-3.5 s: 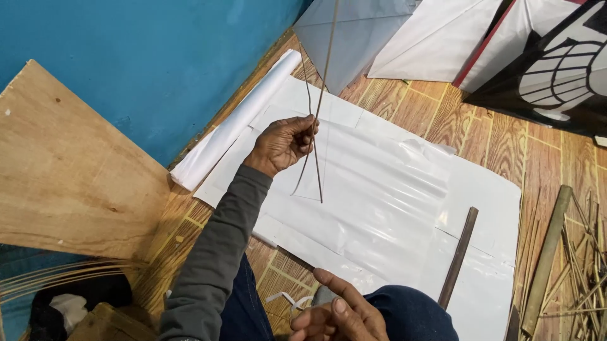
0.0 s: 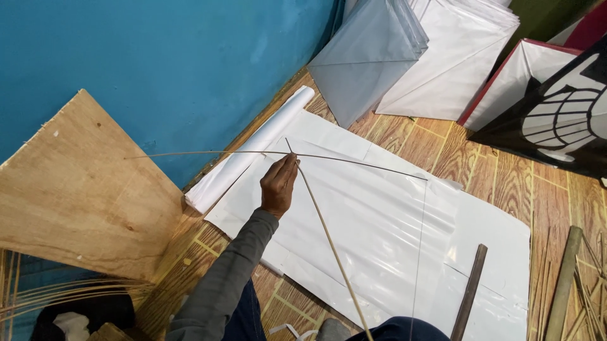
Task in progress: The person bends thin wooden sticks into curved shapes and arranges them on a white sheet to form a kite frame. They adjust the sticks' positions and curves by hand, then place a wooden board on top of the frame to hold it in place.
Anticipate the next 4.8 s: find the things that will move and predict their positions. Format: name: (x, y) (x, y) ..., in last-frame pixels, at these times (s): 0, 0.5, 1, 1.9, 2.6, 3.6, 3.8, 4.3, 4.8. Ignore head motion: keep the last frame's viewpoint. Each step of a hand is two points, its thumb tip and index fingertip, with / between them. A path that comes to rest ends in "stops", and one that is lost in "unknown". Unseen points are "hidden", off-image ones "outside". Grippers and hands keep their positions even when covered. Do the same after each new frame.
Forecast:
bamboo cross kite frame: (305, 182) (304, 183) (307, 171) (315, 180) (307, 177) (300, 177) (297, 176) (285, 174) (283, 176)
left hand: (297, 165)/(297, 156) (297, 164)/(297, 155) (289, 175)/(286, 166) (314, 161)/(319, 168) (312, 161)/(313, 157) (302, 159)/(302, 159) (294, 151)/(297, 150) (281, 153)/(281, 152) (283, 156)/(282, 154)

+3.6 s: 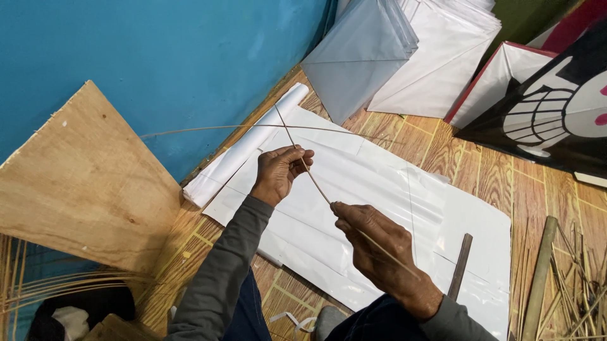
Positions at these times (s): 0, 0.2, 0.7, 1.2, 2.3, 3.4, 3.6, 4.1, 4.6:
bamboo cross kite frame: (305, 167) (303, 165) (291, 164) (288, 166) (294, 170) (291, 172) (291, 171) (297, 170) (331, 155)
left hand: (304, 151)/(304, 151) (296, 144)/(298, 143) (283, 146)/(282, 145) (284, 149)/(283, 147) (287, 153)/(285, 152) (285, 144)/(285, 142) (286, 147)/(288, 143) (288, 143)/(287, 145) (322, 138)/(327, 138)
right hand: (342, 223)/(334, 208) (337, 229)/(331, 210) (345, 231)/(341, 211) (346, 225)/(338, 214) (355, 218)/(349, 208) (327, 246)/(327, 231) (329, 245)/(328, 232) (328, 246)/(330, 228) (339, 207)/(342, 191)

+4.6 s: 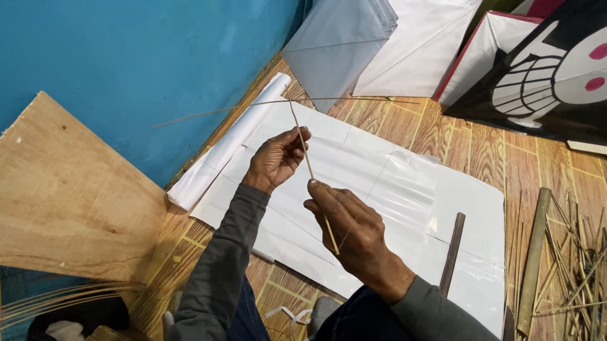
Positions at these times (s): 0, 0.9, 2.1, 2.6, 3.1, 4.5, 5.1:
bamboo cross kite frame: (303, 147) (289, 141) (250, 89) (236, 109) (228, 104) (338, 173) (347, 65)
left hand: (298, 129)/(304, 129) (285, 128)/(289, 127) (291, 124)/(295, 121) (262, 117)/(266, 112) (248, 110)/(251, 110) (328, 165)/(330, 157) (352, 70)/(350, 82)
right hand: (308, 203)/(307, 186) (325, 281)/(338, 272) (352, 184)/(346, 173) (380, 161)/(373, 154) (397, 137)/(398, 125) (358, 220)/(370, 188) (362, 241)/(361, 227)

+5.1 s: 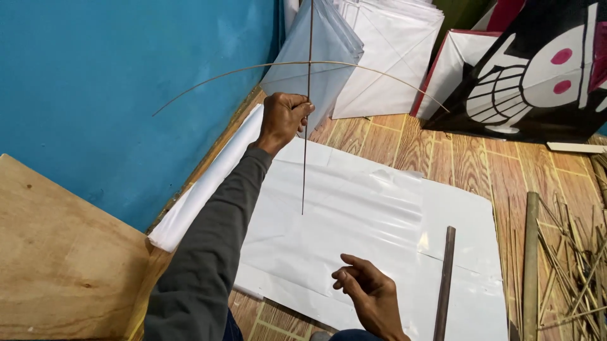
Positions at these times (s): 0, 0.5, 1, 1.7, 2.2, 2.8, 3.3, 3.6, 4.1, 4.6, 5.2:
bamboo cross kite frame: (308, 99) (324, 154) (340, 215) (361, 244) (341, 255) (339, 252) (330, 255) stops
left hand: (314, 104)/(314, 115) (318, 150)/(318, 140) (338, 206)/(342, 195) (308, 265)/(319, 270) (291, 319)/(295, 324) (289, 302)/(293, 311) (273, 305)/(277, 311) (271, 306)/(275, 314) (272, 307)/(276, 314) stops
right hand: (341, 274)/(341, 258) (372, 243)/(358, 233) (344, 242)/(324, 244) (336, 269)/(332, 266) (320, 279)/(310, 280) outside outside outside outside outside outside

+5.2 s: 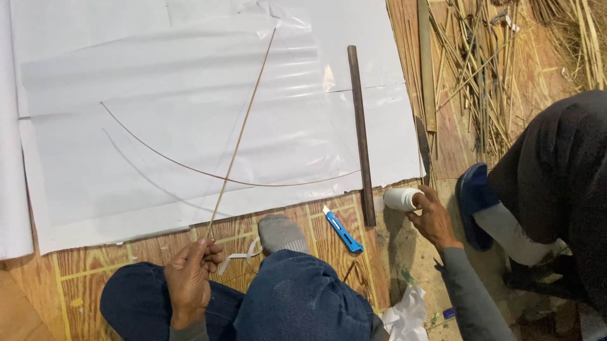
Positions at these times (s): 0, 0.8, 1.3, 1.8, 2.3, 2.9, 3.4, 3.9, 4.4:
left hand: (203, 239)/(214, 241) (211, 246)/(219, 242) (213, 247)/(220, 241) (214, 241)/(222, 242) (213, 237)/(224, 236) (212, 237)/(224, 239) (211, 238)/(221, 236) (213, 234)/(226, 236) (210, 239)/(222, 237)
right hand: (409, 216)/(415, 203) (277, 170)/(267, 153) (257, 167)/(239, 158) (243, 217)/(222, 199) (240, 212)/(224, 194) (242, 191)/(229, 170) (238, 209)/(220, 186) (236, 241)/(216, 226) (240, 207)/(224, 187)

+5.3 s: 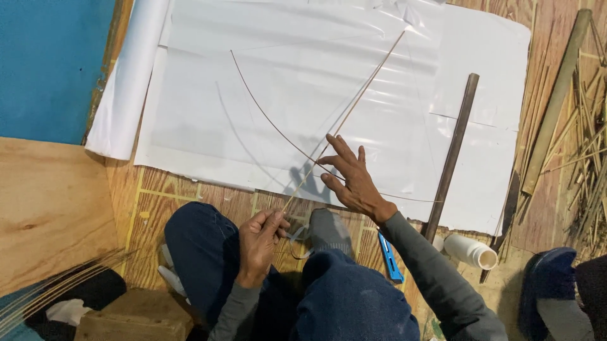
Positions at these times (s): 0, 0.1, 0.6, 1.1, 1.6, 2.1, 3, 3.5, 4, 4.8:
bamboo cross kite frame: (334, 135) (334, 135) (332, 135) (331, 136) (330, 136) (319, 142) (274, 137) (294, 155) stops
left hand: (275, 213)/(284, 214) (275, 214)/(284, 214) (275, 214)/(284, 213) (275, 211)/(283, 212) (274, 211)/(283, 213) (260, 226)/(268, 220) (181, 216)/(193, 210) (202, 229)/(211, 218) (206, 227)/(213, 218) (202, 223)/(207, 217)
right hand: (320, 176)/(316, 165) (320, 173)/(316, 162) (323, 171)/(318, 159) (296, 232)/(278, 206) (295, 235)/(275, 209) (381, 128)/(381, 105) (471, 258)/(475, 259) (469, 255)/(484, 253) (471, 253)/(484, 260) (350, 139)/(346, 112)

